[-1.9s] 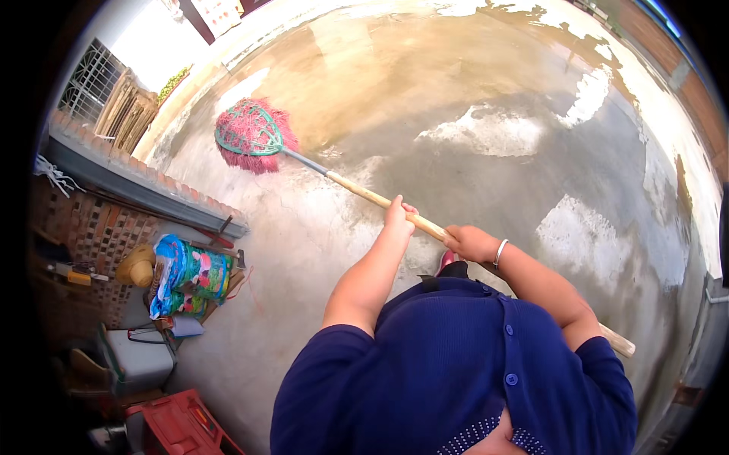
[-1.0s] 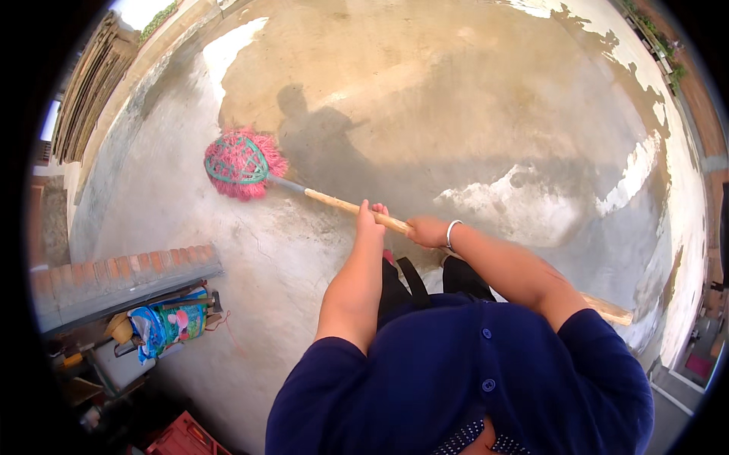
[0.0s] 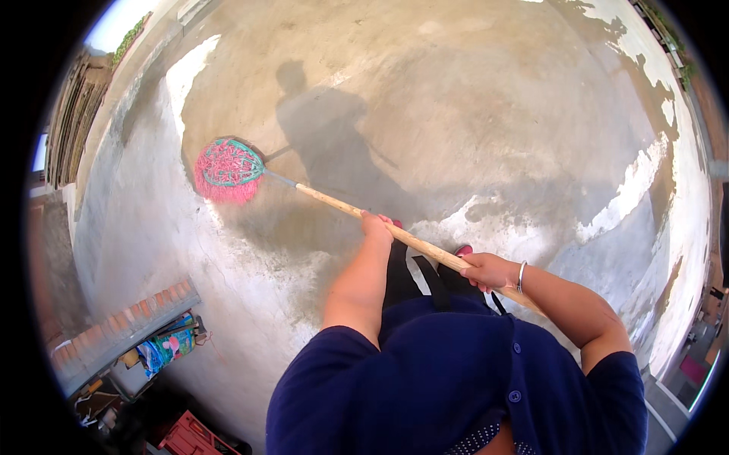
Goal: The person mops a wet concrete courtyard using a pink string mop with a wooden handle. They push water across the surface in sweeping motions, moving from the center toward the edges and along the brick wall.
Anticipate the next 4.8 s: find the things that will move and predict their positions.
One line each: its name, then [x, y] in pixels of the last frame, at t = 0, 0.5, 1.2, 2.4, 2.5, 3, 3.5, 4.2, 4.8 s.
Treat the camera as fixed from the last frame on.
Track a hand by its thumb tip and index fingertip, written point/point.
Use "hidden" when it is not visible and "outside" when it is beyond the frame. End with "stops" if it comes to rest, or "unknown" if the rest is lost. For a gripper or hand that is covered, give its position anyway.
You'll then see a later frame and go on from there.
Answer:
pink string mop with wooden handle: [335, 204] [492, 137] [381, 105] [472, 11] outside outside [287, 29] outside [509, 10]
left hand: [361, 213]/[375, 214] [501, 165]/[503, 174] [390, 124]/[403, 129] [483, 42]/[484, 51] [486, 32]/[487, 40] [363, 10]/[373, 13] [299, 58]/[309, 56] outside/[452, 1] [523, 41]/[527, 48]
right hand: [464, 271]/[464, 276] [548, 270]/[545, 269] [525, 211]/[517, 205] [508, 91]/[512, 86] [512, 81]/[516, 76] [457, 24]/[445, 16] [374, 10]/[361, 12] outside/[456, 1] [593, 102]/[593, 105]

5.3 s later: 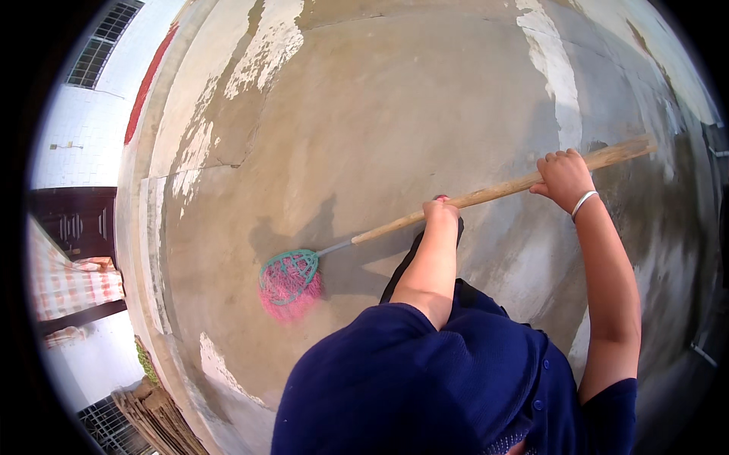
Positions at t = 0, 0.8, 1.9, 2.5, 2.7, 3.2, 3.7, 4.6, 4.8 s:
pink string mop with wooden handle: [396, 224] [435, 25] outside outside outside outside outside outside outside
left hand: [431, 201]/[436, 200] [469, 43]/[471, 47] [495, 1]/[496, 0] outside outside outside outside outside outside
right hand: [537, 185]/[552, 172] [569, 71]/[581, 68] outside outside outside outside outside outside outside

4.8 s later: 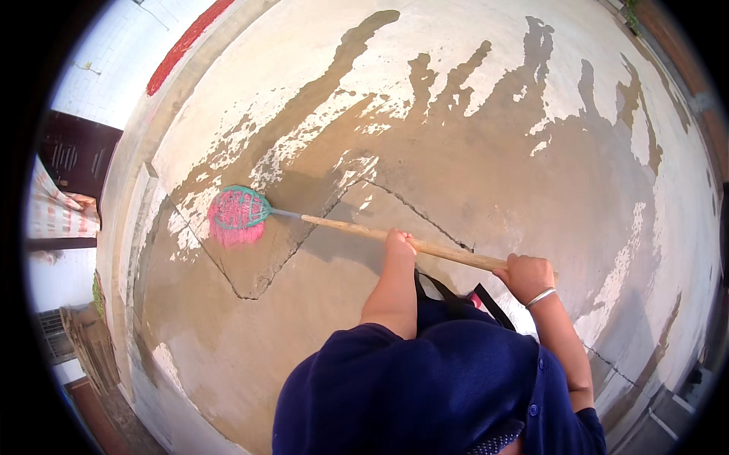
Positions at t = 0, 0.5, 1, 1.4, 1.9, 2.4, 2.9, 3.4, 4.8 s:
pink string mop with wooden handle: [351, 227] [474, 164] [489, 105] [362, 86] [313, 100] [439, 59] [498, 31] [407, 5] [538, 7]
left hand: [395, 228]/[397, 232] [498, 218]/[496, 219] [514, 162]/[510, 162] [402, 110]/[400, 115] [352, 120]/[347, 121] [460, 112]/[458, 111] [516, 88]/[512, 87] [435, 39]/[432, 41] [541, 44]/[538, 42]
right hand: [499, 271]/[516, 272] [521, 325]/[529, 339] [546, 279]/[553, 293] [516, 159]/[530, 164] [427, 86]/[445, 86] [464, 152]/[476, 167] [515, 137]/[522, 151] [497, 42]/[510, 49] [539, 28]/[545, 34]

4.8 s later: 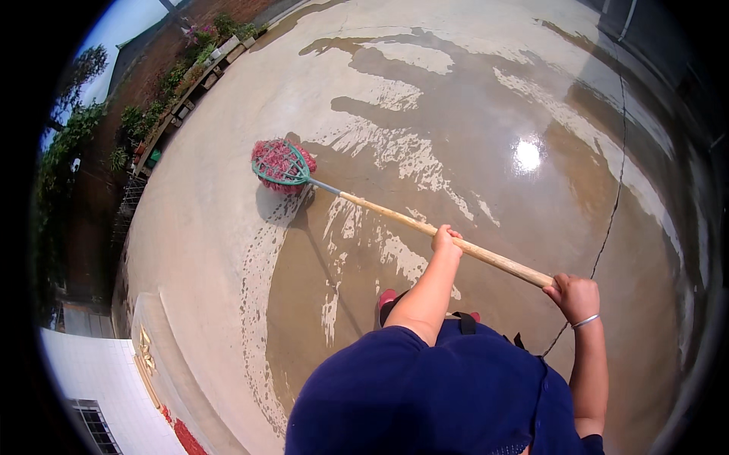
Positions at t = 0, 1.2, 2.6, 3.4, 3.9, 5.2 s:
pink string mop with wooden handle: [393, 215] [355, 265] [270, 145] [216, 172] [238, 94] [220, 74]
left hand: [448, 224]/[446, 229] [357, 312]/[354, 313] [292, 176]/[289, 176] [213, 210]/[212, 208] [252, 120]/[250, 119] [220, 91]/[220, 92]
right hand: [547, 290]/[565, 289] [249, 388]/[249, 392] [201, 233]/[200, 232] [141, 193]/[140, 190] [178, 145]/[176, 142] [160, 101]/[160, 98]

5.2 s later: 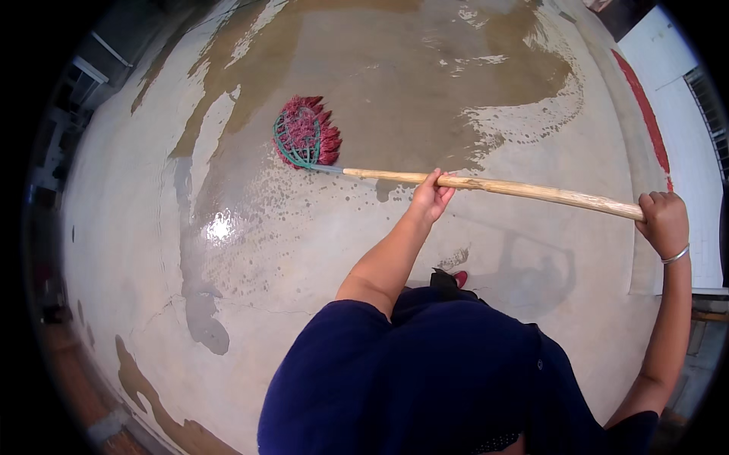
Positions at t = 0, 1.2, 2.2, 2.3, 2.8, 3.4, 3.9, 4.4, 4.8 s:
pink string mop with wooden handle: [393, 176] [418, 355] [188, 295] [210, 271] [233, 232] [132, 273] [179, 181] [191, 153] [129, 207]
left hand: [429, 173]/[432, 177] [472, 362]/[474, 363] [238, 269]/[239, 272] [271, 254]/[272, 258] [293, 231]/[295, 233] [166, 251]/[166, 252] [232, 177]/[232, 179] [242, 149]/[243, 152] [160, 201]/[161, 201]
right hand: [640, 218]/[646, 213] outside [372, 386]/[367, 396] [419, 405]/[414, 416] [385, 417]/[372, 424] [180, 236]/[170, 235] [288, 312]/[275, 317] [213, 244]/[193, 240] [146, 160]/[143, 162]

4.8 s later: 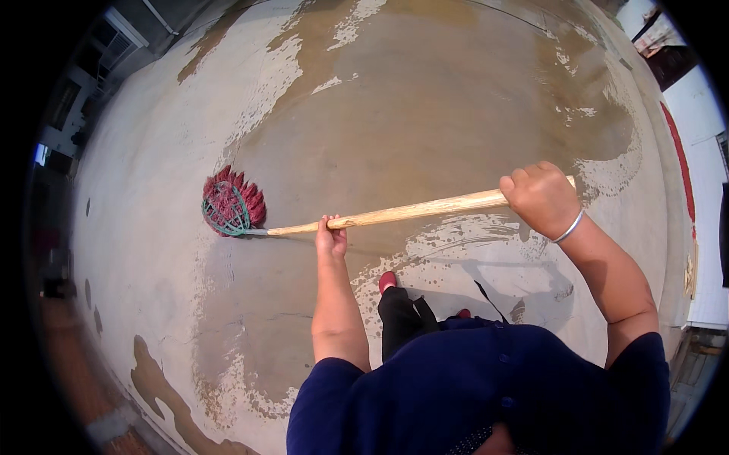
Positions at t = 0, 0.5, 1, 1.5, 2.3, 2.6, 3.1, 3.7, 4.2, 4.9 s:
pink string mop with wooden handle: [305, 229] [252, 241] [466, 88] [435, 72] [210, 125] [279, 44] [411, 29] [224, 80] [175, 101] outside
left hand: [324, 216]/[328, 217] [275, 230]/[278, 229] [485, 119]/[487, 122] [473, 101]/[474, 104] [237, 147]/[238, 146] [314, 61]/[315, 62] [454, 51]/[454, 52] [255, 88]/[257, 89] [200, 119]/[200, 119] [374, 13]/[373, 14]
right hand: [522, 191]/[525, 195] [454, 158]/[457, 160] [628, 235]/[636, 233] [609, 178]/[614, 171] [345, 30]/[346, 29] [447, 10]/[446, 7] [556, 79]/[556, 68] [319, 3]/outside [265, 22]/[264, 20] outside

